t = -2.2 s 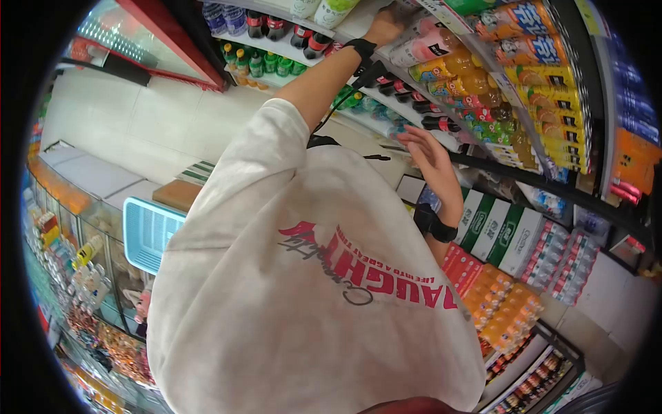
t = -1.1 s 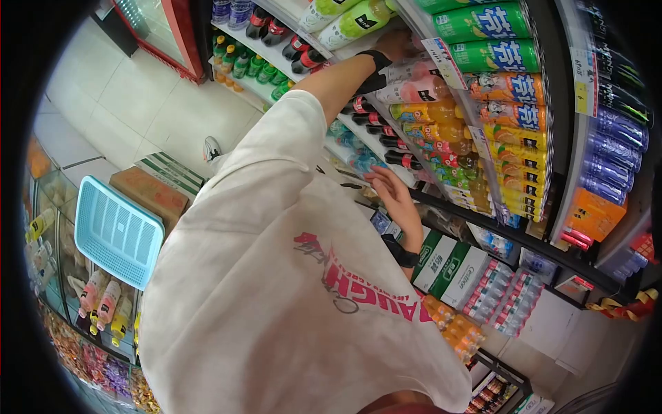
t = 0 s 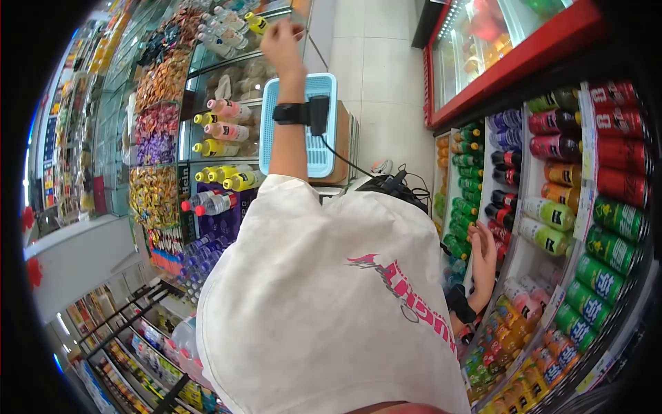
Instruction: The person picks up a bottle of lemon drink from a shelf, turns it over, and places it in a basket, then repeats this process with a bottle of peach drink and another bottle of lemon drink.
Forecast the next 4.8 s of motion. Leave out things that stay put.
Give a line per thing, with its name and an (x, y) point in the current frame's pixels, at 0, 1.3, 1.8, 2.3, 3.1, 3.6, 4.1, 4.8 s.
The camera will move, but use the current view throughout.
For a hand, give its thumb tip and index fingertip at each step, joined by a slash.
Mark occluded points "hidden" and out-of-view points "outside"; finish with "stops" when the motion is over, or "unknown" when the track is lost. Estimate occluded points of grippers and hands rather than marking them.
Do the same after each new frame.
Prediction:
pink peach drink bottle: (230, 109) (238, 99) (323, 32) (497, 212) (517, 293) (536, 275) (536, 266) hidden
left hand: (285, 22)/(291, 22) (231, 90)/(226, 88) (319, 23)/(305, 3) (531, 199)/(540, 171) (513, 292)/(536, 304) (530, 289)/(545, 277) (536, 283)/(543, 273) (502, 289)/(508, 286)
right hand: (477, 235)/(477, 223) (456, 196)/(456, 187) (465, 204)/(470, 189) (471, 253)/(498, 231) (466, 303)/(474, 297) (461, 316)/(468, 309) (462, 317)/(468, 310) (465, 303)/(470, 296)

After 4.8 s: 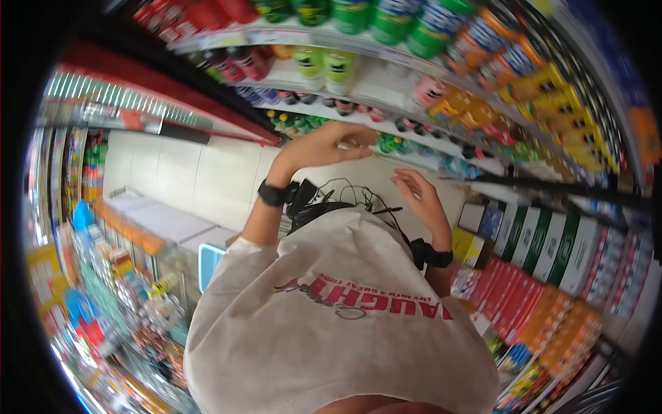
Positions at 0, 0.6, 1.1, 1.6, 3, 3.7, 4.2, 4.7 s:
pink peach drink bottle: (218, 344) (218, 344) (224, 346) (221, 333) (387, 155) (408, 87) (405, 85) (398, 82)
left hand: (368, 148)/(373, 134) (165, 299)/(167, 295) (222, 346)/(230, 352) (215, 338)/(220, 341) (395, 178)/(391, 131) (414, 108)/(408, 77) (415, 105)/(403, 77) (408, 96)/(398, 65)
right hand: (399, 183)/(396, 172) (291, 177)/(288, 173) (260, 200)/(258, 195) (271, 195)/(268, 191) (389, 175)/(408, 146) (428, 192)/(433, 175) (429, 190)/(430, 177) unknown

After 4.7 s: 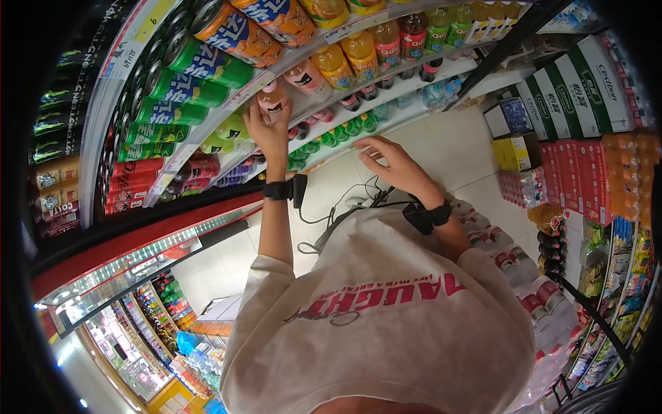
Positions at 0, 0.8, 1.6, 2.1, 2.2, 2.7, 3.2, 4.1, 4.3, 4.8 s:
pink peach drink bottle: (272, 103) (279, 95) (286, 92) stops
yellow lemon drink bottle: (271, 352) (271, 352) (271, 352) (271, 352) (271, 352) (271, 352) (271, 354) (274, 352) (254, 356) (224, 289)
left hand: (289, 103)/(260, 93) (297, 101)/(278, 91) (303, 121)/(276, 109) (190, 267)/(192, 263) (195, 299)/(197, 294) (272, 355)/(275, 354) (261, 356)/(265, 358) (262, 358)/(264, 363) (242, 363)/(243, 367) (196, 312)/(198, 308)

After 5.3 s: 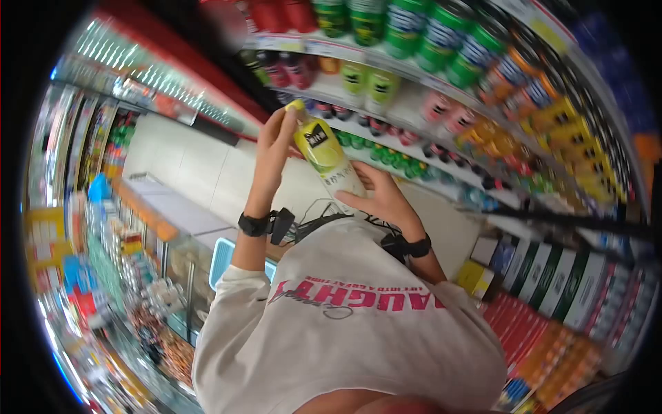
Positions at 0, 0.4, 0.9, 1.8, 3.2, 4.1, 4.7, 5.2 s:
yellow lemon drink bottle: (325, 154) (363, 150) (414, 168) (409, 120) (402, 117) (409, 101) (411, 96) (413, 93)
left hand: (293, 112)/(302, 109) (385, 169)/(376, 147) (405, 172)/(422, 141) (403, 128)/(405, 101) (407, 132)/(395, 102) (415, 118)/(398, 100) (417, 114)/(399, 98) (419, 107)/(402, 90)
right hand: (339, 196)/(341, 166) (380, 186)/(396, 153) (398, 166)/(420, 137) (408, 184)/(409, 175) (403, 191)/(401, 186) (408, 196)/(406, 192) (407, 203)/(403, 198) unknown

